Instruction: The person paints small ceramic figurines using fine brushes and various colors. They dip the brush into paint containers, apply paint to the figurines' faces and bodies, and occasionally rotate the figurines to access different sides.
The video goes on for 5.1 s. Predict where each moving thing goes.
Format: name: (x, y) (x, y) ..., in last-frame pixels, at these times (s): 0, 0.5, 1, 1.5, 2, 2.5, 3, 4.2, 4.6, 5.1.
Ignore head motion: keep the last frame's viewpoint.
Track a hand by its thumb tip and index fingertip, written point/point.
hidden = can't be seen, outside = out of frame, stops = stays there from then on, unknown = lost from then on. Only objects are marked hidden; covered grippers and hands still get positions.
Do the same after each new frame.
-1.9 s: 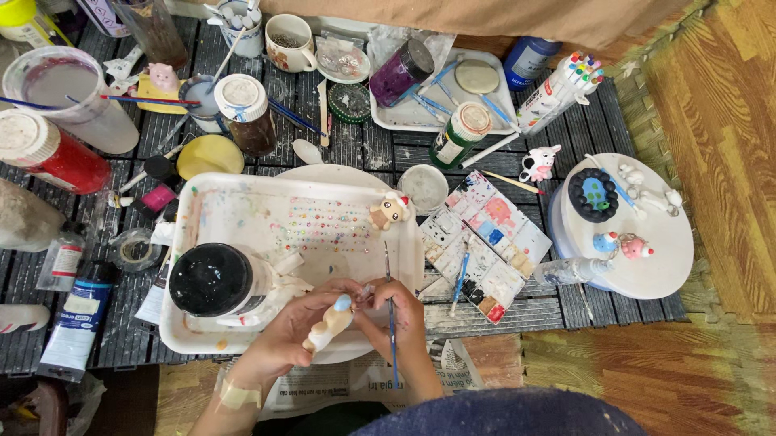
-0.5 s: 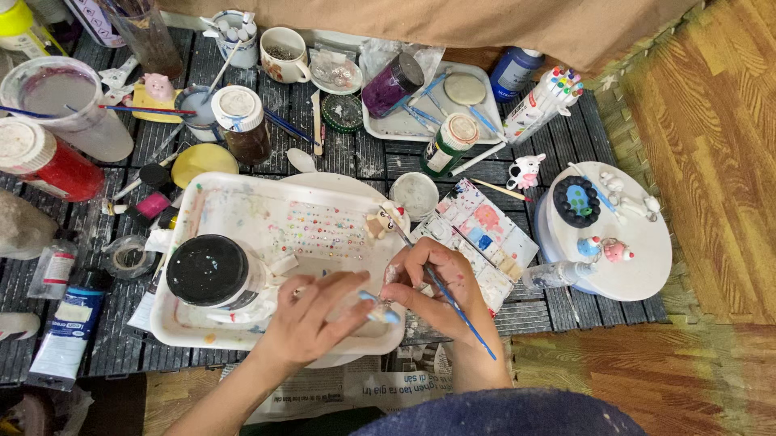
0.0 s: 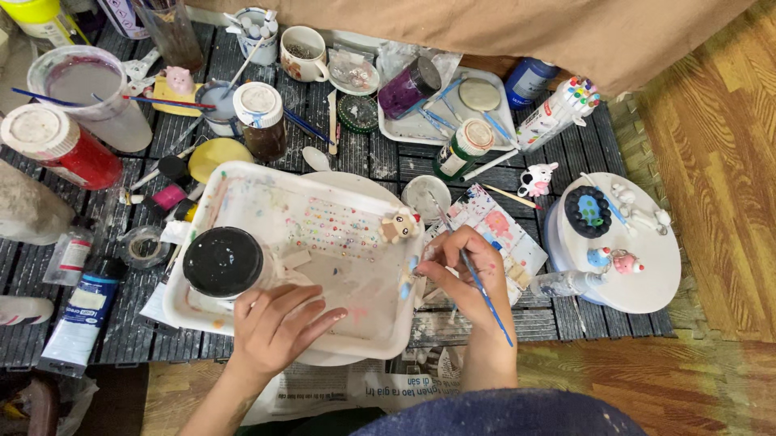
beige figurine with blue hat: (409, 277) (400, 290) (395, 285) (390, 283) (401, 275) hidden hidden (574, 145) (570, 153) (559, 153)
blue fine paintbrush: (474, 276) (474, 287) (471, 287) (462, 288) (471, 300) (597, 250) (613, 147) (609, 135) (608, 147) (600, 152)
large paint-stained white tray: (295, 260) (292, 259) (294, 262) (296, 268) (374, 203) stops
left hand: (337, 310)/(316, 299) (293, 300)/(290, 276) (291, 306)/(295, 289) (327, 315)/(318, 290) (386, 297)/(387, 269) (513, 237)/(512, 227) (597, 151)/(593, 146) (583, 122)/(579, 123) (574, 132)/(573, 130) (559, 134)/(556, 132)
right hand: (421, 269)/(453, 265) (422, 280)/(455, 275) (419, 274)/(447, 270) (411, 273)/(439, 273) (416, 272)/(445, 267) (548, 205)/(581, 212) (608, 144)/(614, 132) (608, 134)/(618, 120) (605, 137)/(616, 128) (588, 138)/(607, 135)

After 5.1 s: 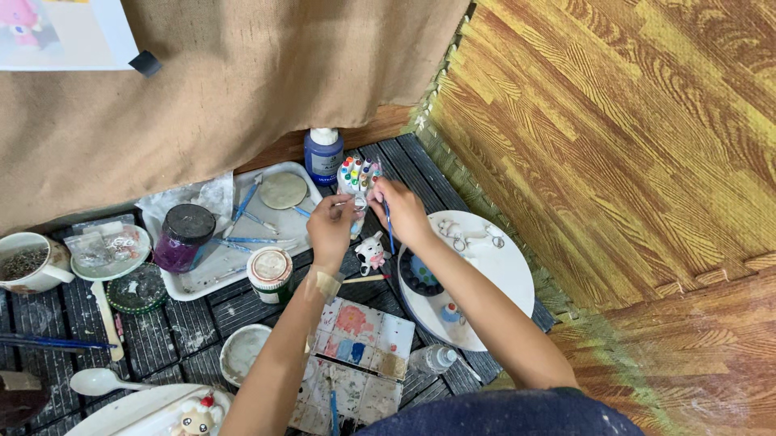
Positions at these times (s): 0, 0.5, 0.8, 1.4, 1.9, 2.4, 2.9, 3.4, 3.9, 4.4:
beige figurine with blue hat: (358, 223) (358, 221) (361, 221) (361, 220) (340, 220) stops
blue fine paintbrush: (387, 211) (396, 210) (395, 210) (392, 214) (375, 270) (345, 367) outside outside outside outside
left hand: (351, 202)/(351, 200) (351, 204)/(351, 198) (351, 204)/(355, 198) (352, 207)/(352, 202) (336, 208)/(335, 201) (236, 377)/(238, 370) outside outside outside outside
right hand: (372, 201)/(382, 196) (370, 202)/(388, 200) (370, 202)/(386, 201) (371, 207)/(385, 207) (396, 200)/(409, 201) (317, 346)/(315, 339) outside outside outside outside

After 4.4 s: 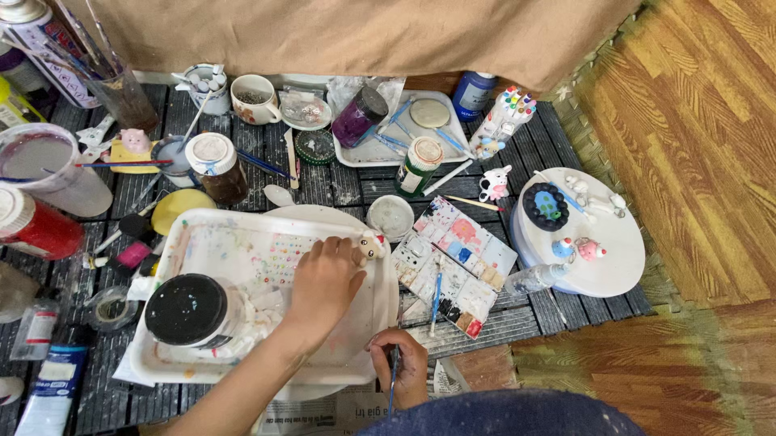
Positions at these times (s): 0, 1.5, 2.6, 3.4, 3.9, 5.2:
beige figurine with red hat: (369, 247) (363, 279) (329, 301) (328, 300) (327, 299) (328, 286)
blue fine paintbrush: (393, 373) (413, 327) (414, 300) (409, 275) (384, 278) (398, 273)
left hand: (360, 278)/(352, 257) (359, 298)/(348, 266) (329, 325)/(328, 297) (333, 323)/(326, 288) (332, 321)/(324, 296) (325, 305)/(325, 281)
right hand: (375, 344)/(377, 344) (392, 297)/(401, 291) (447, 299)/(413, 294) (394, 263)/(382, 259) (374, 284)/(368, 269) (383, 259)/(370, 248)

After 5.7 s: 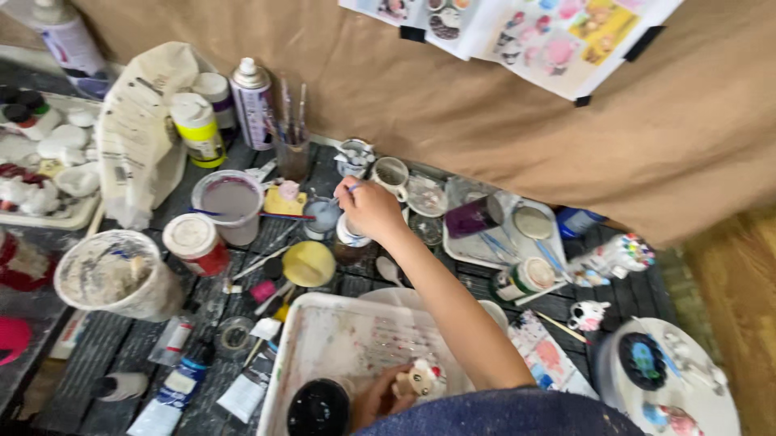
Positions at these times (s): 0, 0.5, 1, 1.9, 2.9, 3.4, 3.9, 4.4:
beige figurine with red hat: (420, 380) (423, 372) (421, 373) (421, 364) (424, 366) (420, 362) (416, 374) (472, 434)
blue fine paintbrush: (346, 193) (316, 189) (289, 185) stops
red fine paintbrush: (281, 216) (281, 216) (303, 201) (345, 173) (335, 179) (360, 162) (583, 346) outside
left hand: (413, 397)/(413, 369) (413, 396)/(415, 367) (415, 392)/(416, 364) (416, 381)/(415, 355) (419, 381)/(419, 355) (415, 379)/(413, 353) (410, 394)/(409, 362) outside/(465, 416)
right hand: (341, 193)/(343, 195) (321, 189)/(330, 169) (294, 213)/(300, 203) (346, 167)/(349, 162) (329, 178)/(336, 185) (364, 155)/(361, 159) (566, 339)/(568, 337) outside

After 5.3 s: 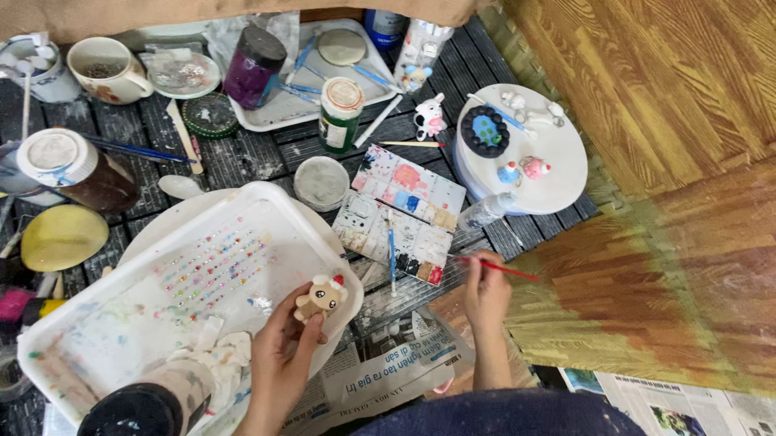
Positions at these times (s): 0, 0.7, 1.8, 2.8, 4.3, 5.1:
beige figurine with red hat: (320, 299) (320, 300) (320, 298) (322, 298) (293, 299) (281, 301)
red fine paintbrush: (495, 266) (405, 338) (407, 334) (409, 331) (413, 308) (389, 287)
left hand: (319, 320)/(310, 287) (321, 323)/(305, 289) (323, 322)/(306, 289) (323, 322)/(306, 289) (289, 318)/(286, 285) (276, 321)/(276, 287)
right hand: (476, 258)/(475, 258) (377, 330)/(375, 316) (377, 325)/(372, 313) (381, 323)/(375, 311) (378, 290)/(378, 285) (339, 289)/(337, 284)

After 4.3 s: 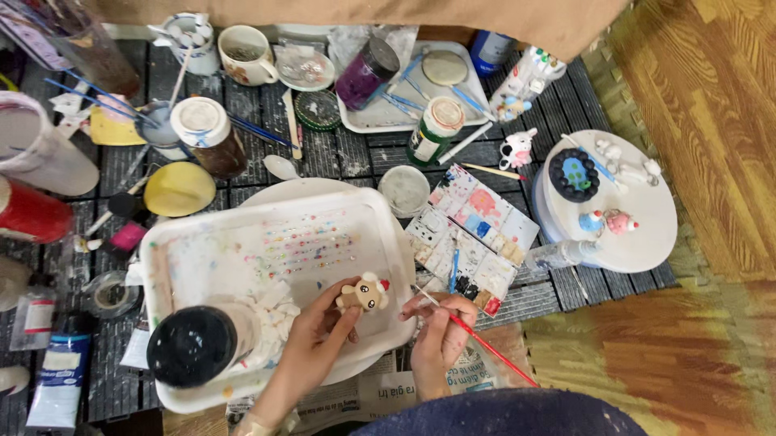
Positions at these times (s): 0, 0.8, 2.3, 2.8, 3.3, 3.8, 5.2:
beige figurine with red hat: (363, 294) (353, 294) (353, 296) (352, 294) (320, 257) (287, 231) (291, 234)
red fine paintbrush: (475, 335) (455, 308) (448, 314) (445, 306) (457, 226) (398, 142) (171, 69)
left hand: (356, 311)/(359, 279) (345, 311)/(350, 278) (346, 314)/(350, 280) (343, 313)/(347, 281) (315, 282)/(314, 245) (288, 253)/(286, 230) (293, 254)/(286, 235)
right hand: (443, 308)/(444, 303) (405, 297)/(404, 291) (408, 296)/(410, 290) (413, 293)/(414, 294) (432, 211)/(421, 216) (375, 140)/(365, 144) (168, 89)/(184, 76)

